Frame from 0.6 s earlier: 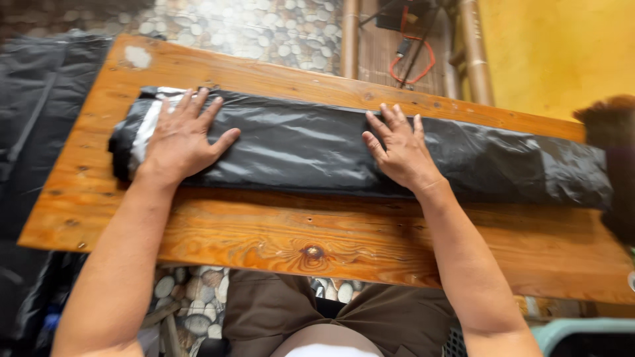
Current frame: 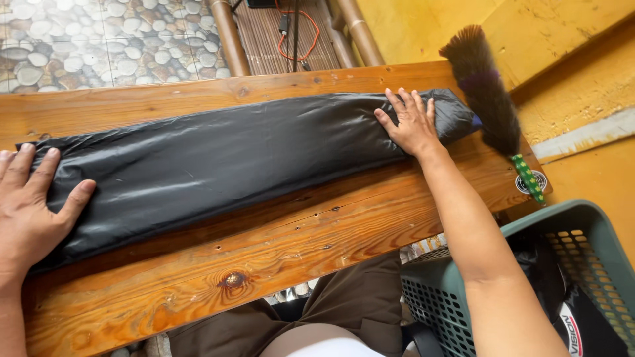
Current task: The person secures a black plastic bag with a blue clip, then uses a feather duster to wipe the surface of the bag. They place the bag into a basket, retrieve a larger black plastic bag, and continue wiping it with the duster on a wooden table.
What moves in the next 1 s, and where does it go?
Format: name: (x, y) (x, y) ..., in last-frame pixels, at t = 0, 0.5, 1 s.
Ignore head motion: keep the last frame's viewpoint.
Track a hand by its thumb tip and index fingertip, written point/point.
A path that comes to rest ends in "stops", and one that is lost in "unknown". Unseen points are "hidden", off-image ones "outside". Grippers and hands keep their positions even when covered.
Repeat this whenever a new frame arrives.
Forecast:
folded black plastic bag: (253, 159) (251, 157) (200, 168)
right hand: (377, 113)/(386, 92) (396, 107)/(410, 91) (210, 151)/(211, 115)

